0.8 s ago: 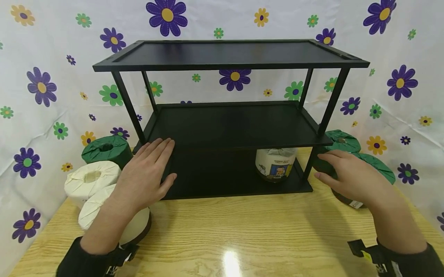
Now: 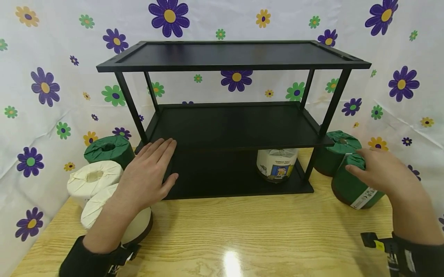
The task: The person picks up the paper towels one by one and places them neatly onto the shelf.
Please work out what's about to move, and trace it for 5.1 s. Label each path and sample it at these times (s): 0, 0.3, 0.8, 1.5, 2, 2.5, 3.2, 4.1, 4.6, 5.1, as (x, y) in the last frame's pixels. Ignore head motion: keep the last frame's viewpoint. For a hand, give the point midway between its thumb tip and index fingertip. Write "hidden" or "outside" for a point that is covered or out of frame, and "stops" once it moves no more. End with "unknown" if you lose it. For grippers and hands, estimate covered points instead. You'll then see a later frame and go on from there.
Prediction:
green wrapped paper roll with orange cartoon label: (361, 182) (360, 182) (360, 183) (356, 194) (343, 203) (329, 207) (295, 207) (268, 212) stops
right hand: (339, 160) (337, 164) (339, 172) (330, 180) (316, 189) (303, 196) (273, 202) (258, 212) (269, 208) (272, 203)

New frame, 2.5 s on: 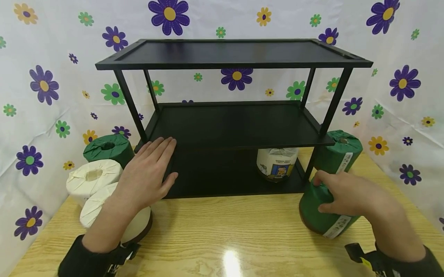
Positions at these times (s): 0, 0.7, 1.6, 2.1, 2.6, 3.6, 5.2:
green wrapped paper roll with orange cartoon label: (330, 207) (295, 207) (268, 211) (269, 211) (268, 211) (262, 211) (260, 212)
right hand: (303, 195) (273, 202) (258, 211) (270, 207) (273, 202) (265, 207) (272, 207)

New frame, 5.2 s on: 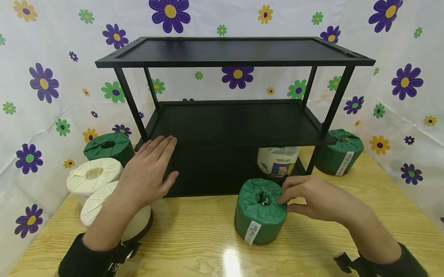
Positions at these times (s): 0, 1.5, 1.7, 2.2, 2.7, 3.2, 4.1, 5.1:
right hand: (272, 206) (270, 215) (270, 215) (269, 216) (266, 221) (269, 216) (271, 211) (269, 214)

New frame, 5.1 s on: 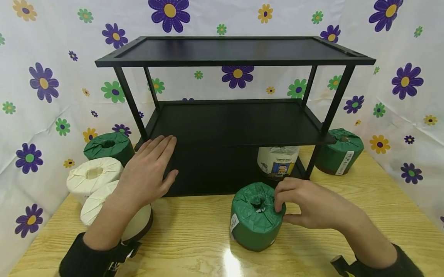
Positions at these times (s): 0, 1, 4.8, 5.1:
green wrapped paper roll with orange cartoon label: (257, 216) (258, 219) (265, 222) (265, 222)

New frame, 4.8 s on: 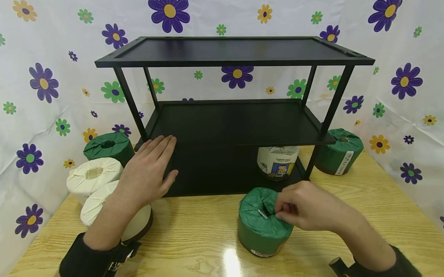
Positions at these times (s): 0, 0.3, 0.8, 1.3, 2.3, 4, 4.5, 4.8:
green wrapped paper roll with orange cartoon label: (265, 222) (265, 222) (266, 221) (265, 221) (264, 222) (259, 223) (258, 221) (262, 211)
right hand: (268, 211) (268, 212) (275, 208) (274, 210) (269, 217) (248, 234) (247, 228) (252, 218)

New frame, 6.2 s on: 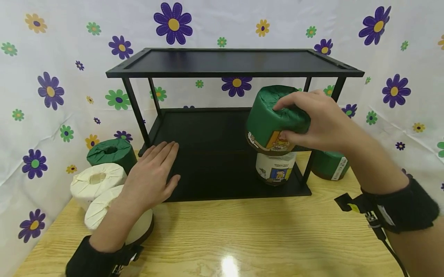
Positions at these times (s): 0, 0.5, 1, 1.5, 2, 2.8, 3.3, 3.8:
green wrapped paper roll with orange cartoon label: (277, 121) (276, 111) (275, 110) (277, 109) (282, 110) stops
right hand: (269, 124) (268, 110) (265, 106) (265, 105) (271, 105) (350, 133) (323, 150) (322, 157)

